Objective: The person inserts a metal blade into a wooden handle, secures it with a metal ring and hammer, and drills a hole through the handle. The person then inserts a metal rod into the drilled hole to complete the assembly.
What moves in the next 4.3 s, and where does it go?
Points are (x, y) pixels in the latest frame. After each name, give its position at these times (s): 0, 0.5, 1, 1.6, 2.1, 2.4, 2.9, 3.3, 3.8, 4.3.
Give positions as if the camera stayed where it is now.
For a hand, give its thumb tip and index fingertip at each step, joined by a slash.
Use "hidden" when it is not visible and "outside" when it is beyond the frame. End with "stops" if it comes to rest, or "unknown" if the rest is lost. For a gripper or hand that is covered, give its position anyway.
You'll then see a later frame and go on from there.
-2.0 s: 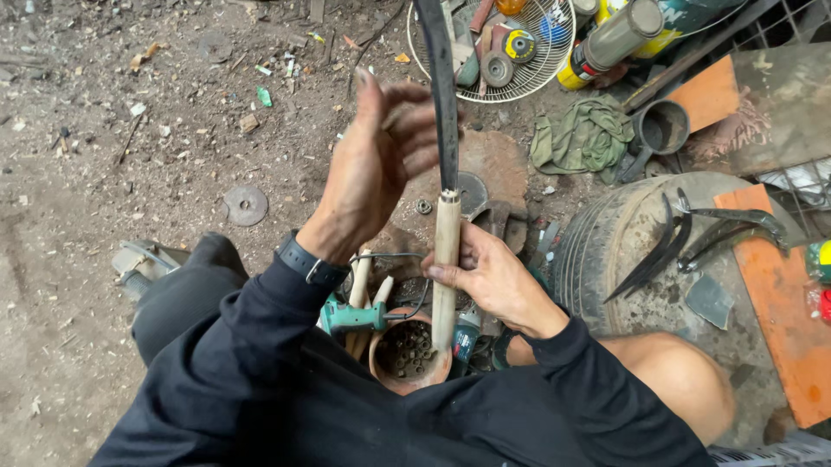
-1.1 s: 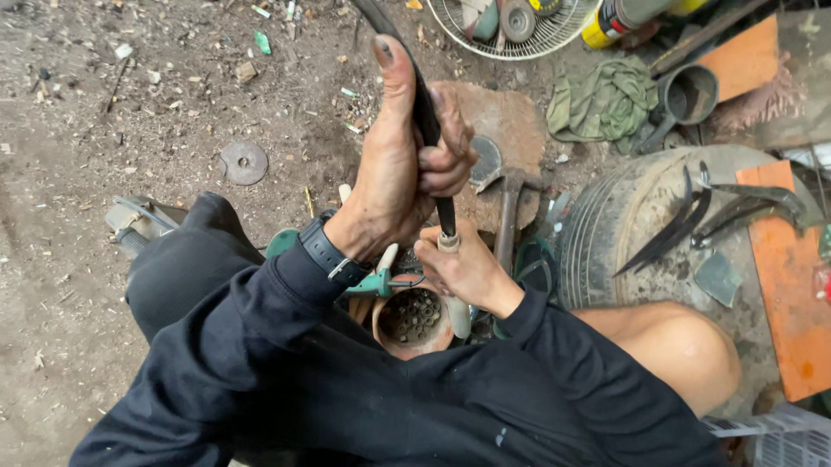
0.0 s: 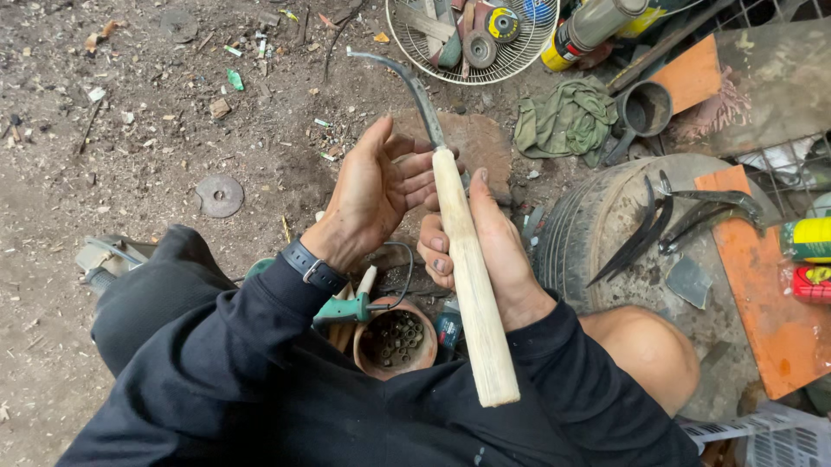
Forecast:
curved blade with wooden handle: (449, 182) (473, 180) (559, 142) (500, 144) (509, 170) (483, 187) (486, 196) (490, 199) (464, 186) (476, 204)
left hand: (381, 118)/(422, 140) (465, 177)/(470, 123) (410, 118)/(413, 93) (431, 138)/(437, 111) (497, 207)/(508, 148) (486, 208)/(499, 176) (486, 221)/(492, 181) (481, 223)/(482, 167) (470, 213)/(467, 179) (479, 225)/(475, 202)
right hand: (486, 171)/(432, 204) (435, 200)/(426, 188) (510, 109)/(502, 139) (440, 167)/(445, 184) (452, 227)/(443, 233) (434, 235)/(429, 248) (433, 241)/(433, 255) (437, 236)/(431, 247) (461, 243)/(505, 204) (496, 218)/(494, 201)

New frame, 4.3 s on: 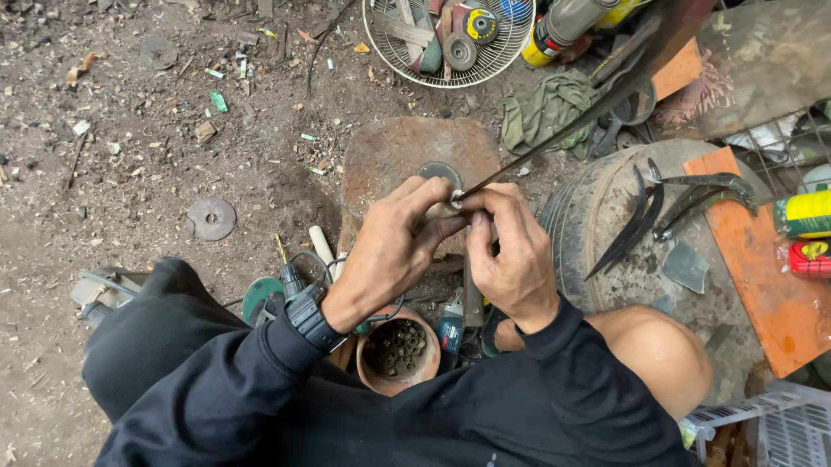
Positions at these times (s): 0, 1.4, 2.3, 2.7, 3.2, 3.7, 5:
curved blade with wooden handle: (456, 200) (448, 199) (436, 172) (432, 166) (423, 183) (418, 170) (387, 150)
left hand: (460, 220)/(454, 197) (459, 220)/(451, 194) (429, 185)/(448, 172) (418, 176)/(441, 159) (405, 178)/(436, 173) (406, 171)/(435, 173) (409, 204)/(386, 179)
right hand: (478, 212)/(473, 195) (466, 215)/(482, 186) (446, 228)/(448, 217) (421, 257)/(427, 242) (421, 260)/(447, 242) (411, 264)/(444, 233) (408, 308)/(409, 291)

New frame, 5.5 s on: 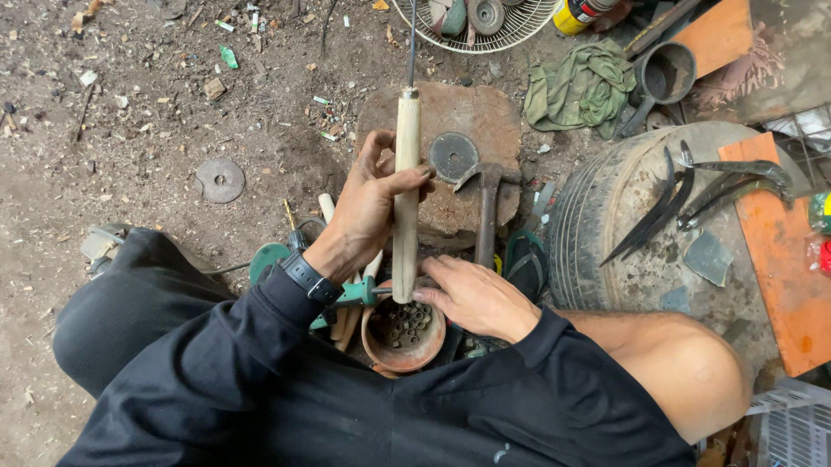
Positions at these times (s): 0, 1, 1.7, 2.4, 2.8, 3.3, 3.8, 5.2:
curved blade with wooden handle: (409, 110) (283, 140) (285, 148) (286, 110) (394, 52) (446, 49) (295, 102) (277, 141)
white wire basket of tools: (476, 9) (476, 9) (476, 9) (476, 9) (476, 9) outside (325, 22) (290, 66)
left hand: (421, 172)/(407, 144) (276, 167)/(273, 144) (275, 179)/(274, 161) (276, 139)/(269, 130) (376, 72)/(375, 58) (419, 59)/(432, 50) (280, 115)/(281, 101) (285, 172)/(281, 158)
right hand: (418, 295)/(425, 275) (411, 281)/(413, 260) (407, 270)/(407, 255) (466, 191)/(470, 181) (473, 118)/(470, 117) (455, 99)/(457, 89) (456, 96)/(457, 81) (478, 209)/(486, 207)

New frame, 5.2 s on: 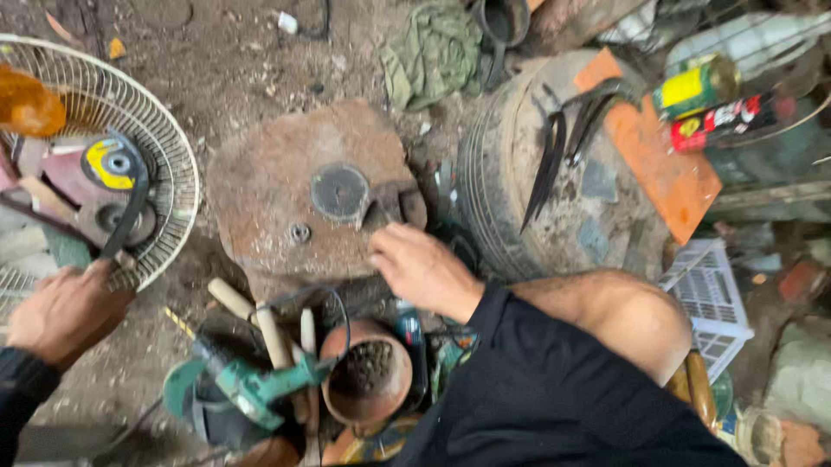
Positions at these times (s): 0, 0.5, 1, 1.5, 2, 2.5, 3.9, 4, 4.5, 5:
curved blade with wooden handle: (99, 270) (83, 283) stops
white wire basket of tools: (58, 175) (30, 251) stops
pale wooden handle without blade: (277, 345) (277, 345) (266, 336) (276, 314) (294, 352) (308, 365) (288, 340) (287, 341) (286, 348) (341, 309)
small metal ring: hidden hidden hidden hidden hidden (344, 327) (400, 246) (399, 250) (396, 258) (384, 281)
left hand: (133, 294)/(118, 278) (240, 313)/(236, 309) (270, 307)/(248, 295) (279, 301)/(270, 273) (288, 327)/(258, 284) (308, 340)/(303, 305) (358, 316)/(337, 284) (359, 317)/(337, 285) (362, 315)/(341, 295) (364, 318)/(353, 276)
right hand: (374, 255)/(381, 248) (443, 267)/(444, 260) (450, 295)/(451, 290) (409, 370)/(397, 365) (376, 365)/(353, 351) (341, 340)/(338, 322) (414, 259)/(394, 226) (411, 262)/(396, 232) (405, 265)/(391, 249) (399, 307)/(378, 267)

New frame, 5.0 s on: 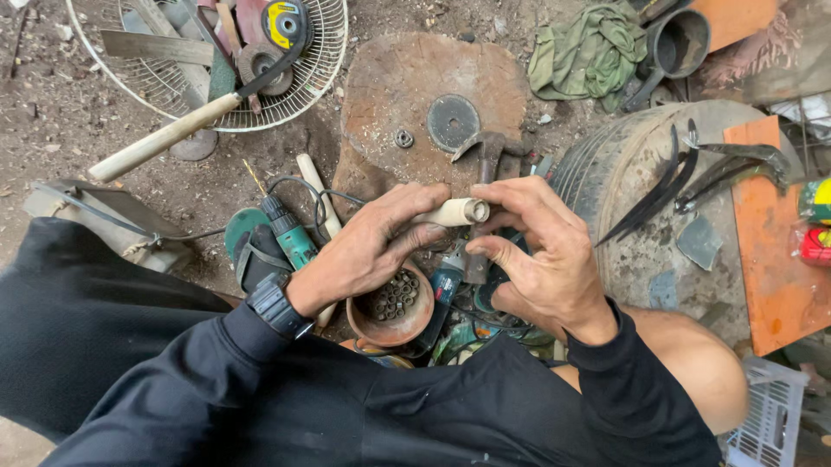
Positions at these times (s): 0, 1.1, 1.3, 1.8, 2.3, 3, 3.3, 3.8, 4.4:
pale wooden handle without blade: (422, 218) (397, 223) (394, 224) (389, 224) (394, 229) (359, 228) (352, 161) (425, 130) (454, 137)
small metal ring: (478, 210) (493, 197) (491, 197) (484, 200) (499, 189) (476, 201) (492, 182) (430, 118) (463, 133)
claw hammer: (488, 175) (488, 175) (488, 175) (488, 175) (488, 175) (488, 175) (488, 175) (485, 179) (635, 173)
left hand: (439, 235)/(449, 194) (439, 211)/(435, 203) (442, 215)/(440, 202) (436, 217)/(435, 193) (442, 224)/(444, 188) (436, 226)/(434, 203) (423, 188)/(440, 162) (474, 138)/(466, 130) (502, 141)/(468, 156)
right hand: (476, 240)/(480, 194) (505, 217)/(509, 185) (500, 214)/(502, 182) (493, 220)/(492, 187) (506, 204)/(501, 172) (481, 210)/(474, 187) (457, 197)/(458, 168) (462, 201)/(502, 161) (573, 239)/(620, 181)

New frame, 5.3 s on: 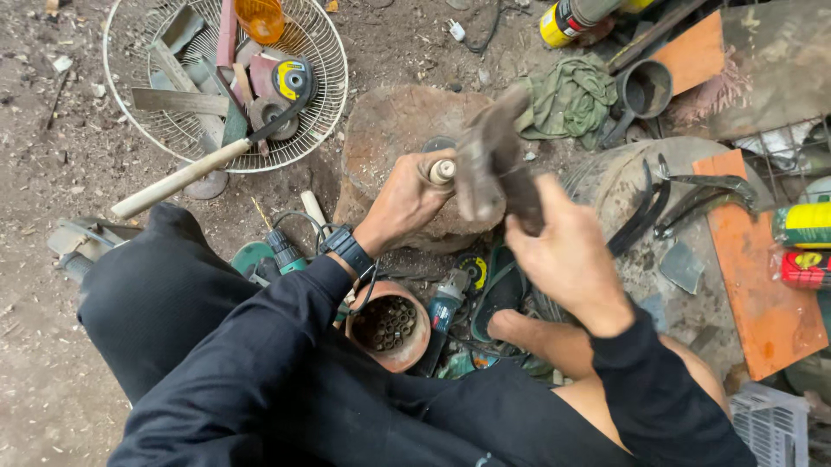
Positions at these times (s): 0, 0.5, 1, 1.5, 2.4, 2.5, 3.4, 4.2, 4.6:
pale wooden handle without blade: (439, 174) (437, 171) (431, 208) (446, 169) (449, 172) (448, 175) (433, 207) (442, 164) hidden
small metal ring: (445, 169) (445, 163) (441, 128) (453, 164) (459, 163) (457, 160) (437, 120) (453, 155) hidden
claw hammer: (513, 182) (507, 184) (556, 193) (563, 180) (576, 157) (503, 179) (516, 232) (554, 174) (495, 183)
left hand: (468, 181)/(463, 188) (464, 180)/(462, 168) (477, 158)/(469, 163) (489, 172)/(457, 190) (475, 180)/(458, 186) (475, 185)/(466, 184) (475, 158)/(467, 161) (480, 170)/(461, 183) (465, 179)/(457, 185)
right hand: (515, 218)/(532, 200) (507, 215)/(525, 200) (523, 218)/(534, 202) (527, 199)/(560, 173) (530, 180)/(562, 164) (511, 193)/(538, 169) (486, 223)/(494, 214) (528, 191)/(559, 169) (493, 209)/(512, 187)

